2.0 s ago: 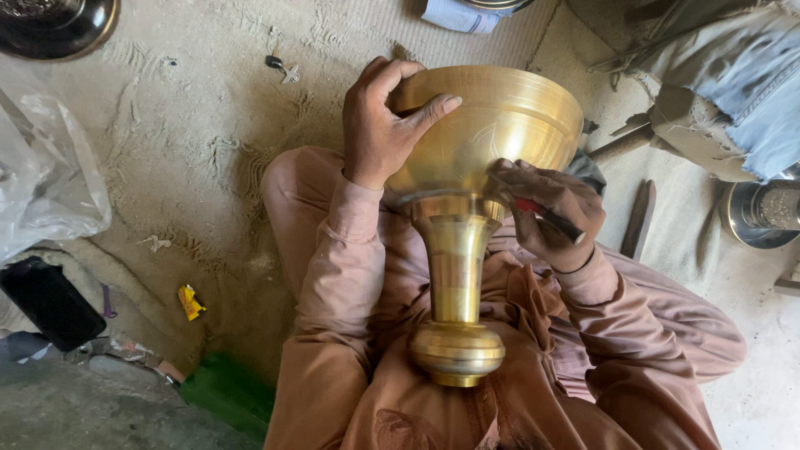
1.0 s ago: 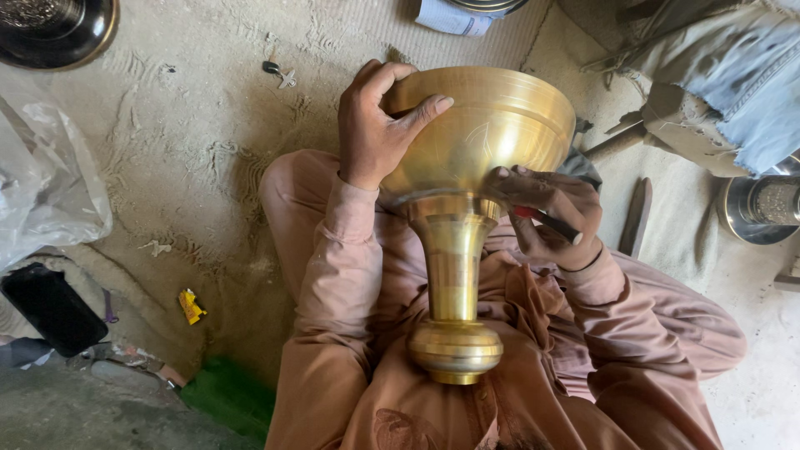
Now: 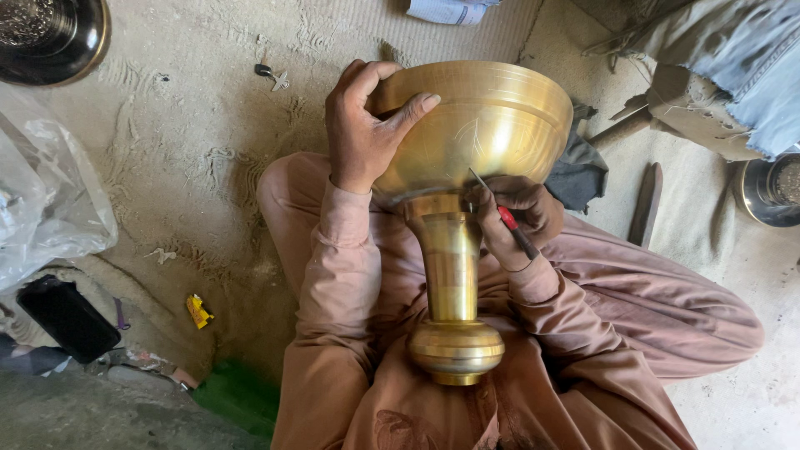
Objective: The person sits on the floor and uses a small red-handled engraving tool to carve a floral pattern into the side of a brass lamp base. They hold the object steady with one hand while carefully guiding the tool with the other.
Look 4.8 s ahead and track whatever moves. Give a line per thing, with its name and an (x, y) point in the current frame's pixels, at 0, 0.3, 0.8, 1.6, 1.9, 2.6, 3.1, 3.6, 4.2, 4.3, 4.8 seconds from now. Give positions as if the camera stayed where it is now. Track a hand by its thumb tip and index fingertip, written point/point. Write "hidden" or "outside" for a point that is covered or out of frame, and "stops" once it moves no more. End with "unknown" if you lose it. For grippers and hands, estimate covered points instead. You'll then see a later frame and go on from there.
red-handled engraving tool: (506, 216) (500, 222) (495, 226) (495, 293) (507, 266) (534, 158) (524, 175) (502, 203) (478, 219) (478, 217) (538, 164)
left hand: (436, 99)/(400, 75) (435, 98)/(400, 76) (434, 96)/(398, 72) (375, 117)/(362, 112) (422, 96)/(394, 79) (425, 103)/(401, 76) stops
right hand: (487, 191)/(499, 198) (475, 195)/(483, 202) (465, 198)/(488, 210) (467, 284)/(482, 284) (482, 253)/(494, 250) (506, 135)/(519, 144) (487, 160)/(501, 165) (474, 190)/(491, 195) (453, 204)/(469, 204) (455, 205)/(468, 204) (515, 155)/(517, 145)

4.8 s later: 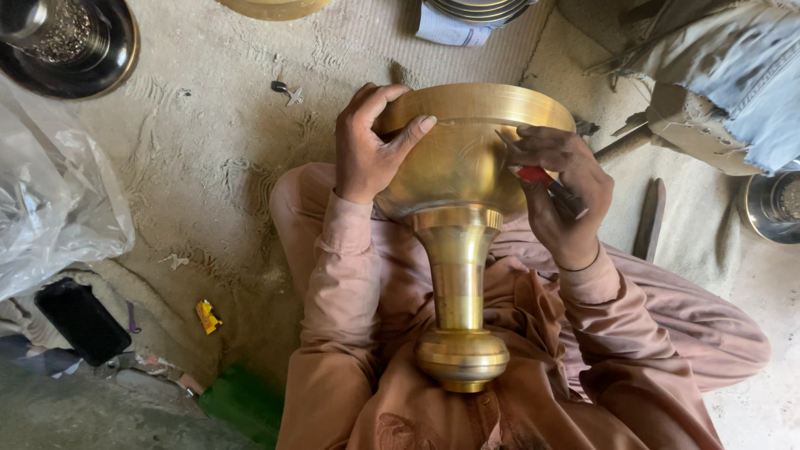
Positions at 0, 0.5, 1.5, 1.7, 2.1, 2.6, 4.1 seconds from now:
red-handled engraving tool: (540, 177) (533, 169) (543, 182) (547, 192) (551, 206) (535, 189) (544, 207)
right hand: (518, 169)/(520, 159) (501, 160)/(517, 152) (514, 181)/(525, 169) (516, 189)/(527, 175) (523, 197)/(534, 189) (509, 178)/(524, 171) (514, 198)/(525, 190)

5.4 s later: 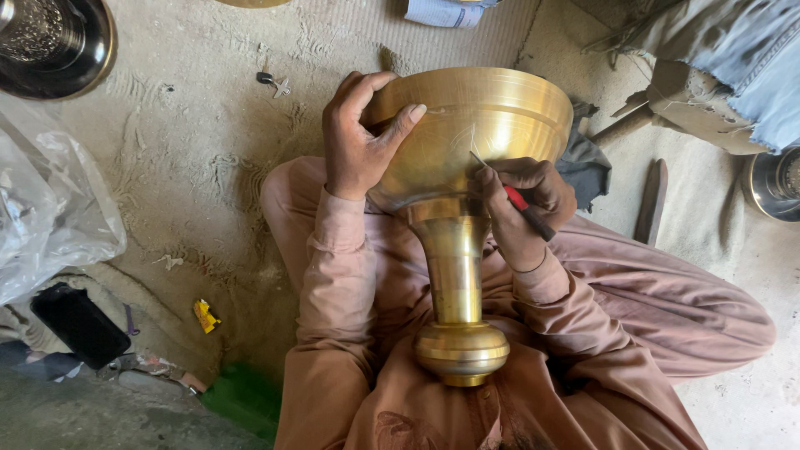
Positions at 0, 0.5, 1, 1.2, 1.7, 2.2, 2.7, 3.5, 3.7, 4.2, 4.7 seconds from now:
red-handled engraving tool: (515, 198) (513, 202) (495, 218) (495, 218) (499, 223) (508, 215) (492, 225) (532, 204) (535, 198) (542, 197) (548, 204)
right hand: (490, 169)/(499, 173) (485, 172)/(493, 178) (469, 196)/(486, 206) (466, 194)/(486, 205) (467, 198)/(478, 205) (480, 189)/(497, 199) (461, 204)/(477, 210) (505, 185)/(514, 181) (507, 179)/(514, 175) (511, 180)/(517, 173) (521, 200)/(521, 186)

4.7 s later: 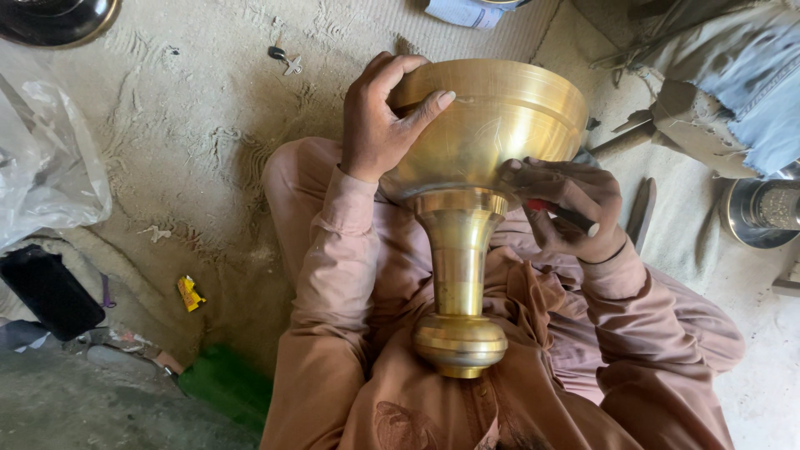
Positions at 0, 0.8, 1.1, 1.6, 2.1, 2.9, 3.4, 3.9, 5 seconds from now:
brass lamp base: (468, 183) (467, 183) (467, 182) (462, 182) (462, 185) (458, 184) (451, 183) (446, 182) (430, 156)
red-handled engraving tool: (550, 209) (536, 207) (540, 209) (518, 222) (507, 221) (491, 227) (488, 286) (494, 289) (449, 308)
left hand: (449, 94)/(427, 69) (448, 96)/(425, 67) (448, 95)/(426, 69) (443, 94)/(419, 69) (441, 97)/(416, 68) (437, 95)/(412, 67) (367, 109)/(359, 86) (379, 98)/(358, 98) (388, 31)/(365, 43)
right hand: (523, 202)/(526, 189) (508, 187)/(516, 183) (514, 193)/(513, 184) (501, 201)/(510, 202) (491, 197)/(499, 202) (469, 204)/(487, 214) (466, 275)/(476, 274) (466, 285)/(479, 286) (429, 300)/(448, 304)

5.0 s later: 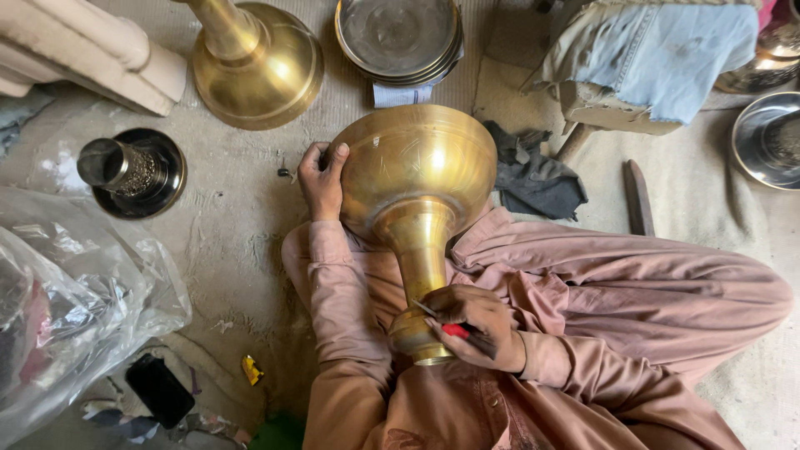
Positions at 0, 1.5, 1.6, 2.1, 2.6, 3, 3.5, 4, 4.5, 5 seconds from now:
brass lamp base: (416, 210) (429, 188) (430, 186) (423, 199) (429, 214) (425, 203) (420, 227) (416, 225) (425, 221) (426, 221)
red-handled engraving tool: (455, 330) hidden hidden (754, 265) (520, 275) (531, 282) (496, 324) (485, 318) (481, 324) (482, 325)
left hand: (348, 135)/(339, 148) (357, 110)/(353, 131) (356, 111)/(354, 129) (348, 128)/(348, 132) (359, 142)/(352, 143) (343, 141)/(339, 148) (335, 172)/(333, 173) (329, 164)/(330, 172) (340, 149)/(343, 162) (375, 152)/(367, 146)
right hand: (436, 328)/(452, 326) (739, 183)/(757, 192) (734, 191)/(751, 199) (733, 221)/(744, 231) (503, 265)/(508, 264) (510, 271)/(516, 271) (468, 325)/(479, 323) (460, 321)/(469, 319) (457, 325)/(462, 322) (457, 329)/(464, 325)

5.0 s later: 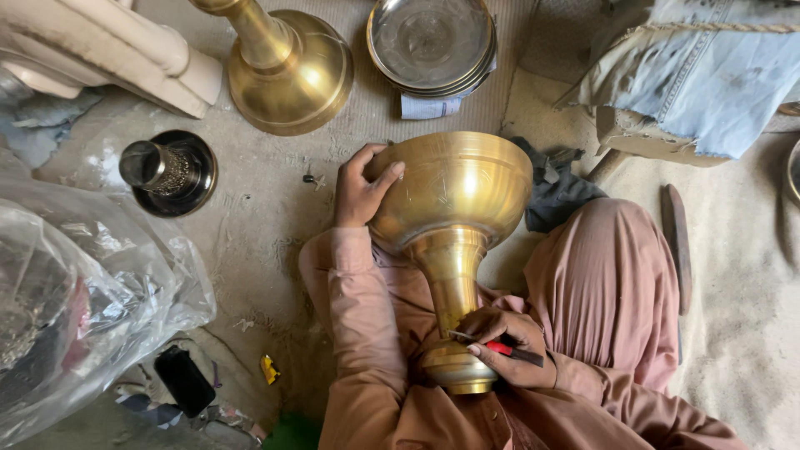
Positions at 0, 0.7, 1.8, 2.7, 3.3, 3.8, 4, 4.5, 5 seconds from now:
red-handled engraving tool: (498, 347) (463, 390) (523, 235) (515, 238) (506, 232) (509, 234) (513, 233) (527, 232) (549, 207)
left hand: (400, 165)/(392, 157) (413, 179)/(396, 162) (418, 183)/(400, 162) (419, 183)/(402, 162) (418, 184)/(404, 163) (419, 182)/(403, 161) (419, 184)/(403, 161) (418, 182)/(402, 161) (413, 174)/(399, 156)
right hand: (472, 349)/(479, 346) (473, 418)/(442, 376) (498, 219)/(506, 222) (485, 227)/(494, 229) (479, 221)/(488, 223) (480, 222)/(490, 224) (482, 221)/(494, 223) (503, 218)/(511, 217) (528, 194)/(538, 193)

